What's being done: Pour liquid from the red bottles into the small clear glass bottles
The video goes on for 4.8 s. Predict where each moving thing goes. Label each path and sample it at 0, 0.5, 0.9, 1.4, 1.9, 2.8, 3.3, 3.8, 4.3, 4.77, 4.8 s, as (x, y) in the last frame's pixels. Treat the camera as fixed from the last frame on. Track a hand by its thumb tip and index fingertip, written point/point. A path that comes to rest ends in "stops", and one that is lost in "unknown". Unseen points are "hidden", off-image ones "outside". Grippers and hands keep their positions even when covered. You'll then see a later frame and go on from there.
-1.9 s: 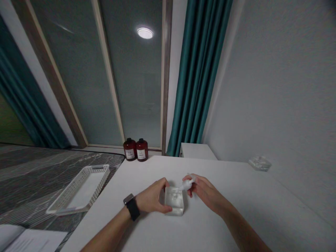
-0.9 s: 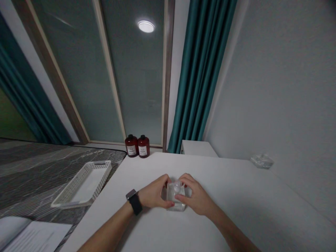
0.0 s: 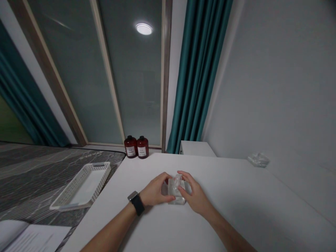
right hand: (179, 188)/(177, 173) (179, 187)/(178, 171) (178, 186)/(178, 173) (178, 187)/(179, 173) (178, 189)/(181, 168) (177, 191)/(181, 167) (177, 190)/(181, 167) (178, 189)/(180, 168) stops

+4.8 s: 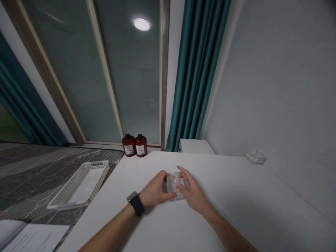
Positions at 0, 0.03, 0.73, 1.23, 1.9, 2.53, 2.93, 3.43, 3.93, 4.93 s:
small clear square glass bottle: (175, 188) (175, 188) (175, 188) (175, 187) (176, 188) (176, 188) (176, 188) (177, 184) (185, 178) (216, 162)
white pump cap with tube: (176, 176) (176, 176) (177, 176) (177, 177) (178, 176) (177, 178) (177, 178) (178, 174) (186, 169) (217, 155)
left hand: (174, 195)/(171, 182) (174, 194)/(171, 183) (174, 196)/(171, 182) (175, 196)/(170, 183) (174, 197)/(172, 181) (171, 198)/(172, 179) (171, 197)/(173, 178) (172, 195)/(174, 176) (182, 187)/(181, 170) (213, 169)/(212, 158)
right hand: (177, 183)/(177, 167) (177, 183)/(177, 167) (177, 185)/(176, 169) (177, 185)/(176, 174) (178, 181)/(175, 173) (180, 198)/(176, 175) (178, 196)/(176, 181) (180, 195)/(178, 171) (194, 190)/(191, 167) (231, 173)/(227, 167)

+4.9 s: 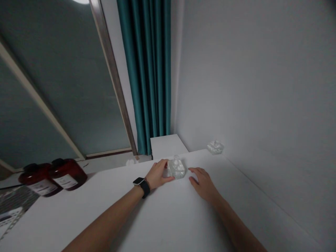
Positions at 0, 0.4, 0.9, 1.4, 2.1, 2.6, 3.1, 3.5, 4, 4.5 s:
small clear square glass bottle: (176, 169) (186, 161) (191, 156) (200, 151) (205, 148) stops
white pump cap with tube: (176, 160) (187, 154) (192, 149) (202, 144) (207, 142) stops
left hand: (174, 179)/(172, 165) (184, 168)/(181, 155) (189, 163)/(186, 151) (199, 157)/(195, 147) (206, 154)/(200, 144) (206, 155)/(198, 141) (203, 156)/(198, 143) (203, 156)/(199, 144) (198, 160)/(196, 152) (181, 169)/(180, 167)
right hand: (192, 178)/(188, 170) (201, 173)/(198, 166) (210, 172)/(204, 170) (216, 169)/(212, 162) (215, 168)/(211, 162) (215, 168)/(211, 162) (215, 168)/(210, 162) (215, 168)/(211, 162) (215, 169)/(211, 163) (212, 174)/(206, 168)

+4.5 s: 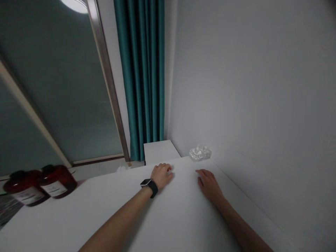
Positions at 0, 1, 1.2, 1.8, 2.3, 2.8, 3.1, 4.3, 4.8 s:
white pump cap with tube: (197, 149) (197, 149) (197, 149) (197, 149) (197, 149) (197, 149) (197, 149) (197, 149) (185, 158)
left hand: (172, 174)/(171, 172) (112, 211)/(115, 207) (101, 223)/(105, 219) (95, 240)/(101, 236) (95, 242)/(102, 235) (94, 246)/(101, 236) (94, 246)/(102, 236) unknown
right hand: (200, 178)/(195, 172) (132, 210)/(127, 195) (126, 220)/(121, 198) (122, 232)/(111, 225) (122, 231)/(111, 230) (121, 231)/(110, 230) (118, 239)/(105, 239) (196, 153)/(201, 152) (194, 149)/(200, 148)

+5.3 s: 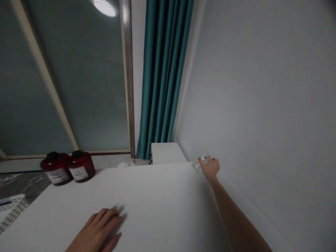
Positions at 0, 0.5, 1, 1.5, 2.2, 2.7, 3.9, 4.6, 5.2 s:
small clear square glass bottle: (198, 166) (153, 200) (115, 229) (117, 228) (116, 235) (118, 229) (127, 223) (127, 231) (128, 230)
white pump cap with tube: (179, 175) (156, 188) (113, 218) (115, 216) (113, 221) (116, 217) (127, 210) (125, 219) (127, 215)
small clear square glass bottle with pump: (208, 161) (168, 183) (137, 205) (166, 185) (173, 185) stops
right hand: (199, 159)/(204, 158) (155, 188)/(161, 181) (137, 217)/(127, 204) (167, 186)/(163, 177) (130, 231)/(132, 202) (126, 238)/(128, 203) (132, 221)/(135, 202) (130, 225)/(138, 194) (126, 225)/(137, 194)

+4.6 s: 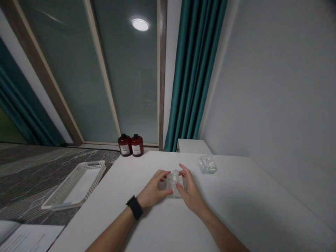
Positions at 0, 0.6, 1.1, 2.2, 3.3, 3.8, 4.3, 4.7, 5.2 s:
white pump cap with tube: (175, 175) (176, 174) (176, 175) (176, 172) (188, 168) (191, 169) (190, 170) (190, 170) (202, 165)
right hand: (177, 183)/(180, 166) (174, 182)/(178, 166) (174, 183)/(175, 173) (175, 177)/(173, 173) (187, 168)/(186, 164) (191, 167)/(188, 164) (191, 167)/(188, 165) (191, 167)/(188, 165) (206, 164)/(201, 163)

